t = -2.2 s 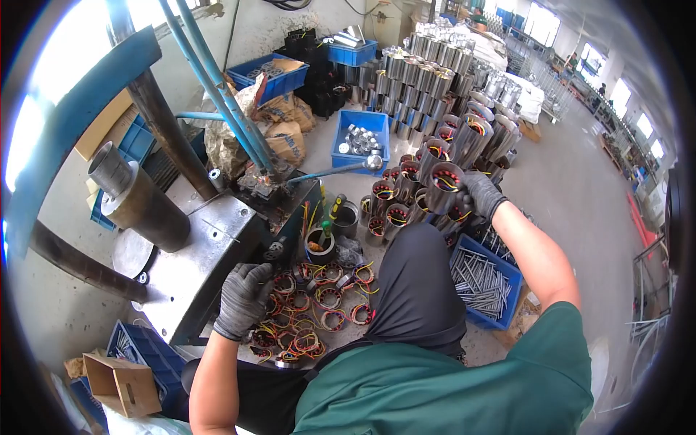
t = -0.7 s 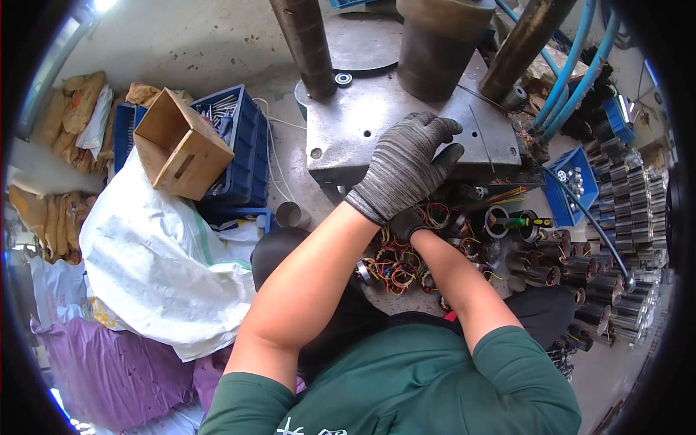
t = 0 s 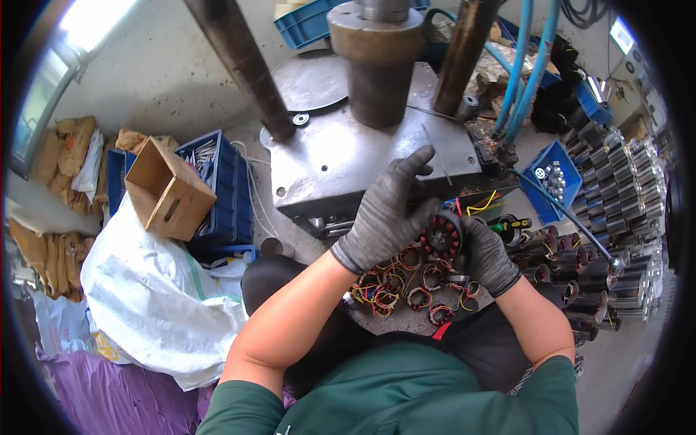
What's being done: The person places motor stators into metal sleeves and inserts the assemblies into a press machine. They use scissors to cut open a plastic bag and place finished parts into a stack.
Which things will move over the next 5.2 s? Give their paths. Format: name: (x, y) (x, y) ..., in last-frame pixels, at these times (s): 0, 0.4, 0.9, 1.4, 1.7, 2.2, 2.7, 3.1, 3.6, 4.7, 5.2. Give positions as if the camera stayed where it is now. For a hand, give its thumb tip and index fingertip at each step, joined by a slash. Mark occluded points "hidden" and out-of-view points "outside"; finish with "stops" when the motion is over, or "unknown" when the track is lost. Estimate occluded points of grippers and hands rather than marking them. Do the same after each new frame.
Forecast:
motor stator with red windings and colored wires: (442, 236) (477, 205) (464, 198) (453, 189) (453, 189) (455, 190) (453, 186) (453, 186) (474, 192) (461, 207) (462, 216)
left hand: (432, 206)/(428, 151) (468, 244)/(455, 170) (465, 236)/(446, 164) (459, 232)/(434, 157) (459, 229)/(435, 156) (460, 224)/(440, 155) (449, 217)/(434, 150) (461, 216)/(435, 149) (457, 226)/(482, 176) (456, 216)/(469, 185) (460, 223)/(478, 187)
right hand: (464, 212)/(444, 217) (507, 186)/(479, 192) (499, 177)/(464, 177) (486, 172)/(462, 170) (488, 175)/(470, 172) (489, 177)/(475, 173) (488, 177)/(476, 174) (488, 180)/(476, 178) (482, 197)/(473, 169) (483, 188)/(453, 186) (474, 203)/(443, 192)

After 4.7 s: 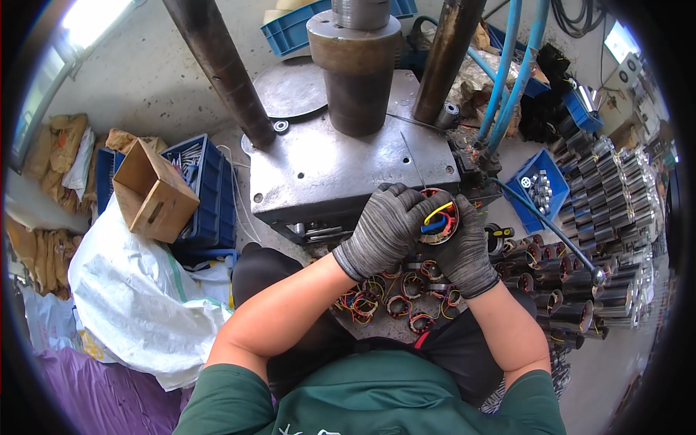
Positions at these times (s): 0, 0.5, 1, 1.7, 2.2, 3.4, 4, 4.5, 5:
motor stator with red windings and colored wires: (438, 216) (437, 226) (439, 220) (436, 218) (427, 225) (435, 219) (421, 214) outside outside
left hand: (431, 226)/(445, 195) (436, 233)/(454, 197) (435, 233)/(446, 187) (426, 213)/(422, 196) (423, 228)/(427, 197) (432, 228)/(424, 180) (410, 243)/(437, 213) outside outside
right hand: (462, 198)/(432, 196) (449, 213)/(420, 201) (429, 236)/(415, 213) (435, 242)/(423, 203) (456, 225)/(423, 202) (470, 206)/(432, 198) (465, 185)/(425, 181) (473, 178)/(432, 183) (445, 201)/(393, 211)

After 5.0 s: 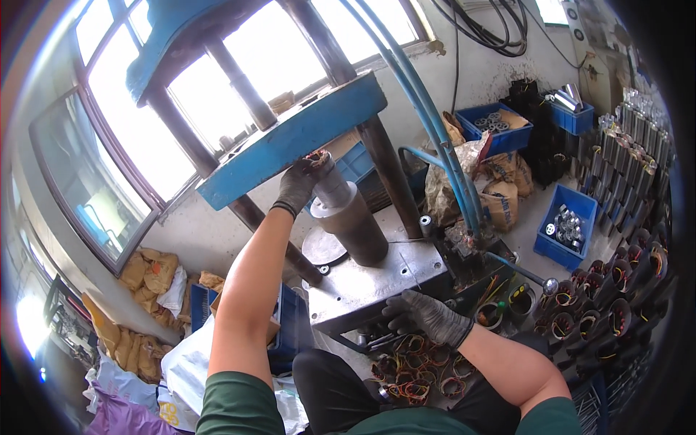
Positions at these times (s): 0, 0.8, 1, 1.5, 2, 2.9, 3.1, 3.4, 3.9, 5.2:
shiny steel sleeve: hidden hidden hidden hidden hidden (330, 363) (330, 363) (330, 363) (327, 369) (269, 185)
blue press lever with metal knob: (519, 269) (519, 269) (519, 269) (519, 269) (519, 269) (519, 269) (519, 269) (519, 269) (526, 264) (501, 229)
left hand: (319, 161)/(320, 157) (327, 175)/(320, 169) (323, 170)/(318, 169) (337, 160)/(319, 168) (307, 178)/(302, 170) outside outside (357, 391)/(340, 380) (341, 367)/(331, 368) (262, 182)/(272, 176)
right hand: (407, 289)/(389, 306) (401, 301)/(390, 311) (398, 305)/(388, 312) (409, 302)/(399, 308) (416, 299)/(407, 308) (436, 358)/(433, 344) (448, 336)/(445, 322) (545, 289)/(545, 260) (558, 278)/(566, 254) (511, 184)/(542, 158)

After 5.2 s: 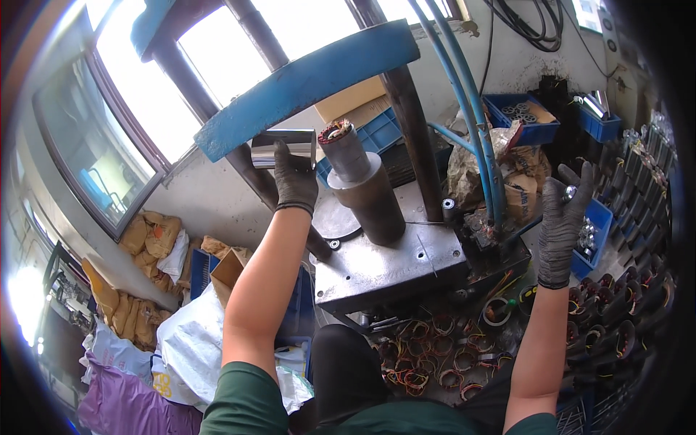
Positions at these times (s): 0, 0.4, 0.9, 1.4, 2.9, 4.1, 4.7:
shiny steel sleeve: (283, 149) (293, 132) (306, 111) (323, 109) (341, 109) stops
blue press lever with metal knob: (529, 225) (527, 226) (524, 226) (529, 226) (535, 282) (532, 281) (532, 251)
left hand: (276, 144)/(287, 139) (291, 122)/(295, 125) (305, 104)/(307, 108) (333, 106)/(314, 101) (368, 143)/(343, 130) (366, 143)/(343, 131) (369, 142)/(330, 123)
right hand: (551, 181)/(583, 160) (547, 183)/(580, 162) (545, 185)/(577, 161) (557, 187)/(572, 166) (538, 356)/(549, 347) (535, 341)/(548, 338) (550, 241)/(555, 225)

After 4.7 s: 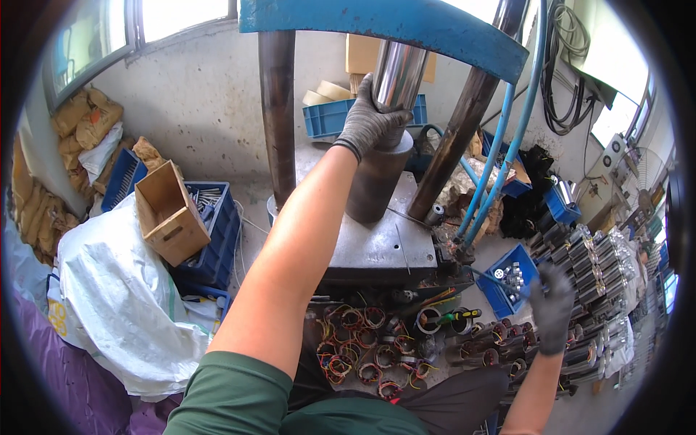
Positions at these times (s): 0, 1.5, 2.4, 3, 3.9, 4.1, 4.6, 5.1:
shiny steel sleeve: (399, 74) (396, 85) (393, 99) (390, 104) (389, 110) stops
blue press lever with metal knob: (502, 282) (487, 311) (488, 309) (490, 304) stops
left hand: (414, 118)/(373, 76) (403, 106)/(383, 86) (406, 109)/(381, 88) (403, 109)/(378, 98) (401, 111)/(377, 106) stops
right hand: (534, 281)/(542, 271) (490, 360)/(498, 362) (493, 362)/(497, 354) (500, 357)/(500, 346) (505, 355)/(502, 341) (506, 356)/(502, 344) (510, 349)/(506, 337) (507, 355)/(501, 343)

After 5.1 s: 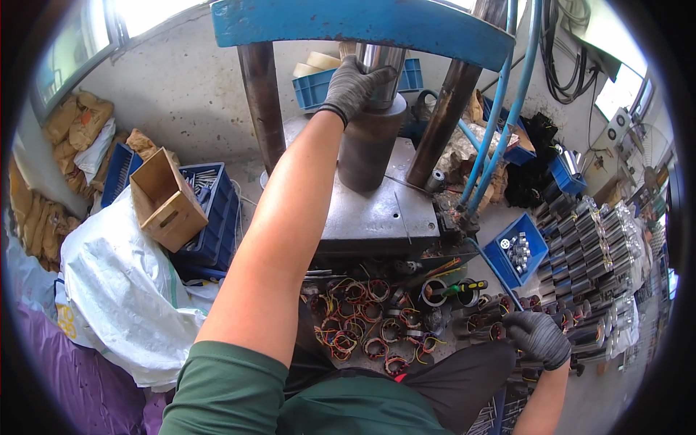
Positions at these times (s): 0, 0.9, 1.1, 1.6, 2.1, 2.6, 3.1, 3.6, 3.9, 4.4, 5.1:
shiny steel sleeve: (378, 74) (380, 74) (377, 73) (362, 130) (349, 185) (339, 187) (341, 208) (339, 217) (343, 225) (317, 213) (326, 211)
gray cylindrical press mandrel: hidden hidden hidden hidden hidden hidden hidden hidden hidden (433, 206) (385, 81)
blue press lever with metal knob: (497, 274) (517, 234) (517, 222) (516, 235) (517, 270) stops
left hand: (394, 74)/(368, 71) (394, 73)/(367, 57) (391, 74)/(367, 60) (372, 141)/(353, 107) (340, 178)/(350, 186) (321, 165)/(308, 173) (328, 171)/(324, 173) (330, 172)/(321, 174) (332, 173)/(321, 174) (313, 169)/(301, 173) (325, 170)/(318, 171)
right hand: (515, 331)/(508, 318) (564, 192)/(565, 188) (554, 170)/(558, 170) (559, 207)/(561, 191) (422, 282)/(432, 250) (343, 222)/(372, 195) (339, 239)/(371, 209) (329, 245)/(366, 225) (337, 254)/(370, 237) (428, 229)/(427, 203) (378, 108)/(404, 95)

